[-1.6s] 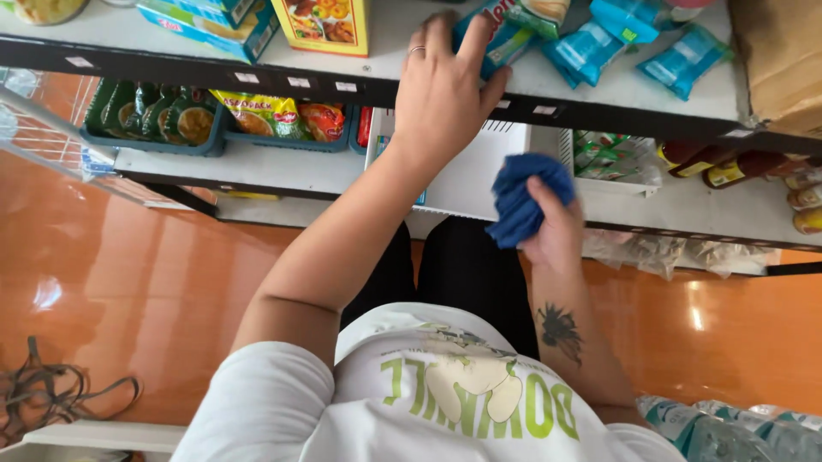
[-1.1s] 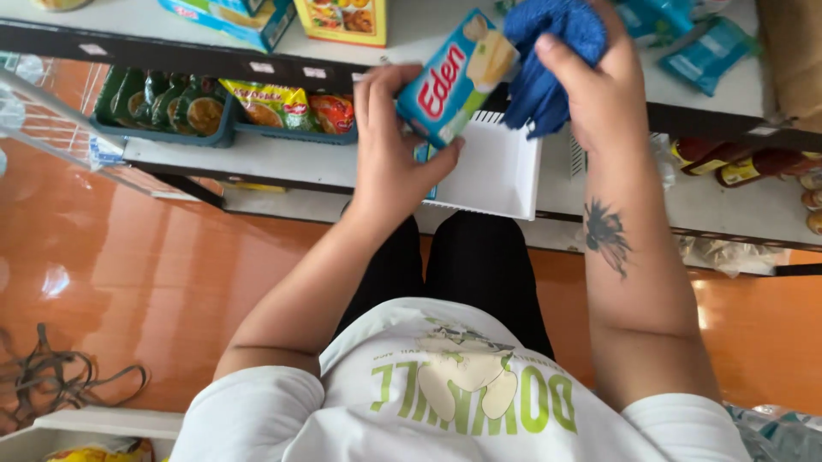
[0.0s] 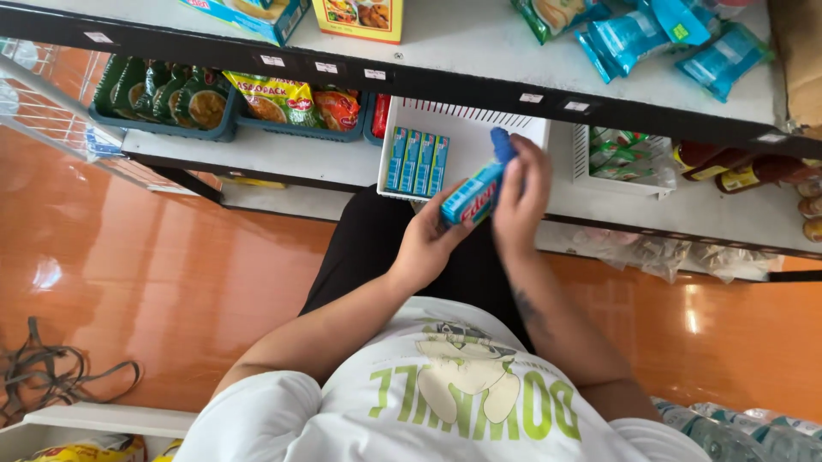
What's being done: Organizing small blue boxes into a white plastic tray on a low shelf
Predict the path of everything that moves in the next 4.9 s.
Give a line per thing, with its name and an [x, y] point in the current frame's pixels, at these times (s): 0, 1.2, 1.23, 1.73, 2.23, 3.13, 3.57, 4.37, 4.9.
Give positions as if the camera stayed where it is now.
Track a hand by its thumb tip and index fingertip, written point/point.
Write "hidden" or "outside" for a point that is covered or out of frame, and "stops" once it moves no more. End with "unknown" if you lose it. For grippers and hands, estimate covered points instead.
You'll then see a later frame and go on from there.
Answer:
blue cleaning cloth: [502, 145] hidden hidden [492, 221] [488, 223] [463, 187] [490, 169] [544, 199] [529, 201]
blue Eden cheese box: [473, 196] [464, 159] [462, 159] [458, 161] [451, 164] stops
yellow food box: [360, 17] [360, 17] [360, 17] [360, 17] [399, 30] [402, 201] [498, 220] [467, 131] [421, 116]
left hand: [476, 229]/[469, 186] [436, 193]/[444, 134] [434, 194]/[445, 135] [501, 181]/[502, 134] outside/[375, 15] [453, 206]/[458, 179] [518, 244]/[517, 205] [448, 125]/[462, 114] [421, 146]/[428, 118]
right hand: [510, 164]/[508, 143] [458, 183]/[478, 171] [455, 185]/[475, 172] [457, 187]/[470, 167] [499, 212]/[488, 186] [463, 213]/[458, 175] [549, 188]/[524, 167] [584, 178]/[561, 179] [564, 181]/[534, 174]

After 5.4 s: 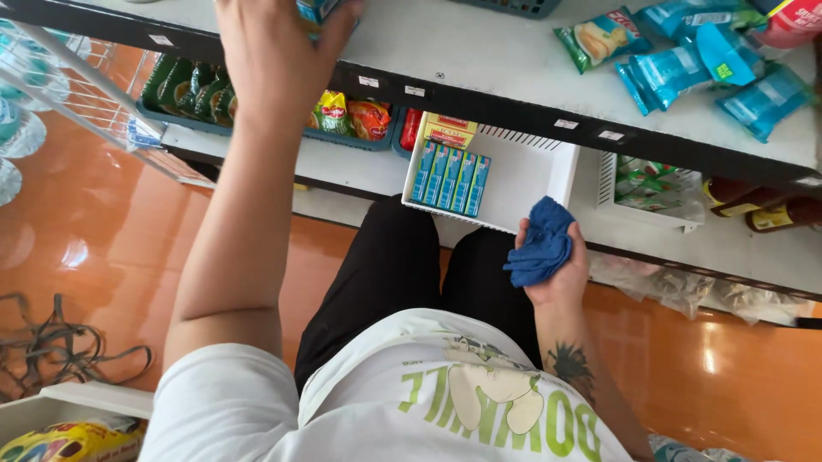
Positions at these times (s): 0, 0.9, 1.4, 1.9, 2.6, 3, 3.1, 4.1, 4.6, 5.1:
blue cleaning cloth: [541, 243] [526, 196] [531, 187] [544, 203] [497, 201] [524, 213] [529, 215] [506, 243] [564, 303] [573, 282]
blue Eden cheese box: [317, 13] [501, 224] [518, 226] [530, 179] [502, 172] [504, 183] stops
blue Eden cheese box: hidden hidden hidden hidden hidden hidden [310, 33] [491, 249] [528, 192] [500, 208]
left hand: [336, 1]/outside [463, 211]/[479, 187] [498, 225]/[504, 197] [526, 205]/[535, 188] [468, 215]/[476, 182] unknown
right hand: [576, 225]/[548, 209] [511, 204]/[534, 181] [530, 200]/[536, 184] [527, 208]/[547, 196] [488, 215]/[501, 188] [529, 204]/[532, 190] [541, 207]/[541, 191] [498, 237]/[501, 201] [586, 295]/[584, 280] [604, 276]/[595, 263]

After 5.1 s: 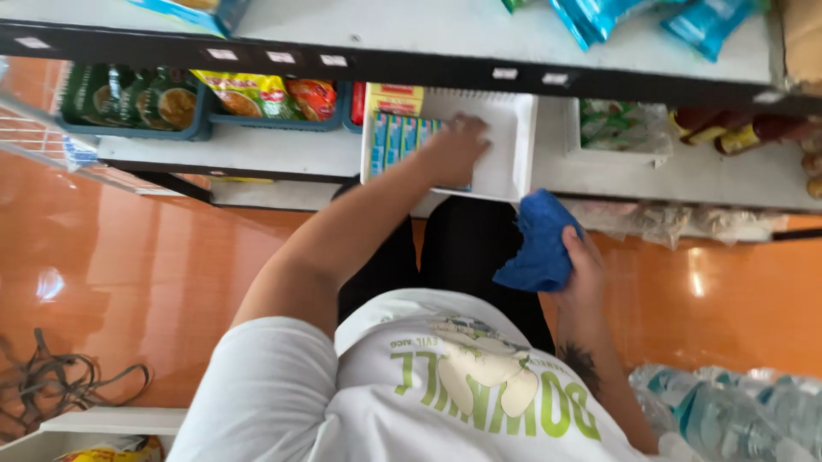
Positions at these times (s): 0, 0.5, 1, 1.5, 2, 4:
blue cleaning cloth: [541, 244] [493, 253] [470, 200] [420, 228] [473, 262] [529, 218]
blue Eden cheese box: [460, 180] [474, 154] stops
blue Eden cheese box: [195, 14] [209, 18] [422, 191] [415, 181] [451, 172] [495, 155]
left hand: [473, 176]/[487, 151] [255, 17]/outside [438, 236]/[414, 171] [399, 174]/[425, 179] [469, 199]/[444, 131] outside
right hand: [569, 234]/[560, 221] [531, 227]/[473, 213] [481, 206]/[463, 181] [409, 241]/[412, 191] [476, 228]/[484, 221] [560, 208]/[536, 189]

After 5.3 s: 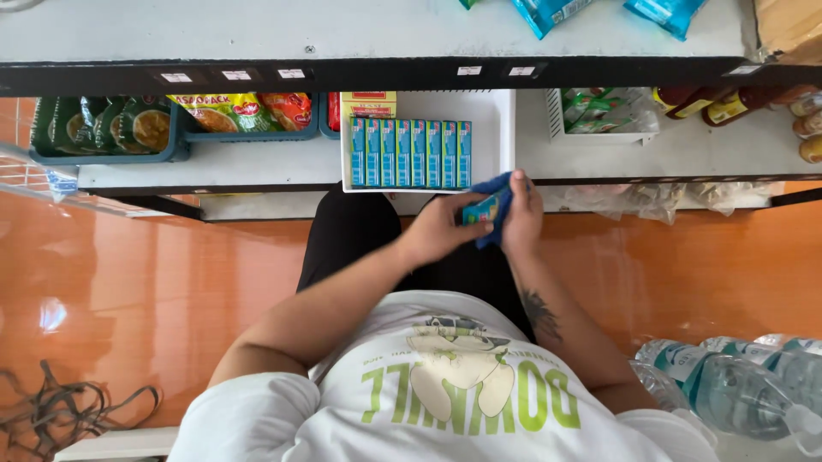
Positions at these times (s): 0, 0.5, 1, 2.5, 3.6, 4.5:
blue cleaning cloth: [497, 205] [534, 215] [524, 222] [501, 159] [521, 143] [485, 161]
small blue cheese sachet: [480, 212] [467, 101] [447, 105] [426, 100] stops
small blue cheese sachet: hidden hidden hidden [485, 176] [476, 107] hidden
left hand: [490, 234]/[489, 205] [467, 99]/[459, 102] [442, 103]/[439, 107] [482, 197]/[488, 167] [472, 202]/[461, 186] outside
right hand: [516, 172]/[502, 187] [570, 177]/[558, 186] [552, 184]/[545, 195] [499, 166]/[517, 132] [494, 116]/[509, 90] [476, 167]/[472, 126]

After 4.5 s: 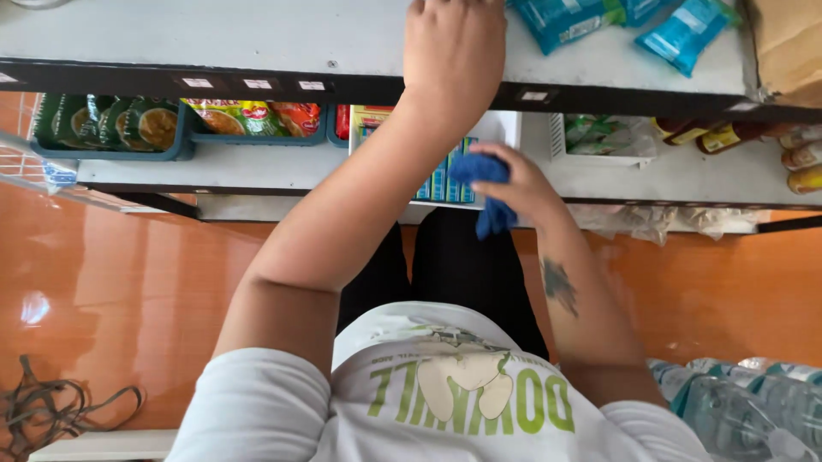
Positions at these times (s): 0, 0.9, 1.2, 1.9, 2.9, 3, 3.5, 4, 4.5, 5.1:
blue cleaning cloth: [485, 186] [430, 210] [442, 191] [547, 206] [563, 219] [567, 217] [528, 169] [526, 190] [486, 176] [508, 202]
small blue cheese sachet: hidden hidden [425, 215] [490, 119] hidden hidden [505, 122] [505, 122] [505, 122] hidden
small blue cheese sachet: [565, 21] [565, 21] [565, 21] [565, 21] [572, 81] [589, 89] [507, 209] [481, 127] [487, 124] [497, 119]
left hand: [483, 15]/[484, 8] [421, 237]/[416, 203] [435, 231]/[430, 189] [496, 118]/[497, 94] [547, 82]/[605, 31] [557, 110]/[605, 70] [503, 230]/[507, 199] [492, 129]/[490, 147] [488, 118]/[486, 117] [600, 171]/[605, 141]
right hand: [477, 191]/[473, 151] [419, 238]/[411, 205] [441, 213]/[440, 177] [588, 189]/[571, 188] [609, 215]/[584, 198] [611, 217]/[582, 195] [539, 173]/[542, 145] [551, 175]/[556, 174] [500, 143]/[493, 148] [584, 162]/[589, 137]

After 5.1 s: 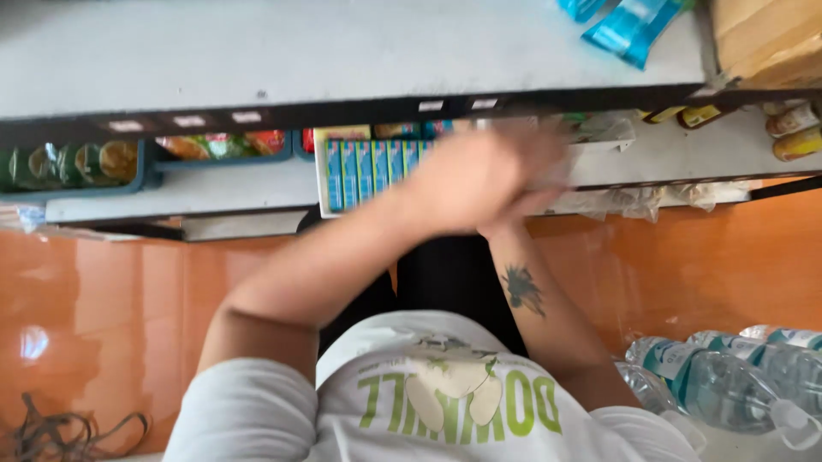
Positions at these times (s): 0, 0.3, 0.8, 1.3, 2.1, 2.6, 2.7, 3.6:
blue cleaning cloth: [478, 212] [493, 232] [517, 235] [445, 213] [480, 234] [498, 242] [508, 269] [469, 216]
small blue cheese sachet: [582, 8] [546, 73] [491, 173] [460, 174] [469, 186] [457, 186] stops
small blue cheese sachet: [635, 28] [635, 28] [635, 28] [635, 28] [635, 28] [635, 28] [635, 28] [499, 175]
left hand: [553, 189]/[555, 158] [540, 50]/[545, 29] [468, 208]/[470, 181] [433, 219]/[430, 191] [473, 221]/[456, 199] [476, 300]/[467, 274] [503, 278]/[514, 255] [455, 190]/[473, 156]
right hand: [550, 167]/[552, 141] [539, 200]/[502, 197] [530, 238]/[531, 198] [439, 233]/[442, 202] [461, 199]/[470, 197] [464, 212]/[475, 222] [474, 233]/[479, 233] [457, 240]/[483, 195]

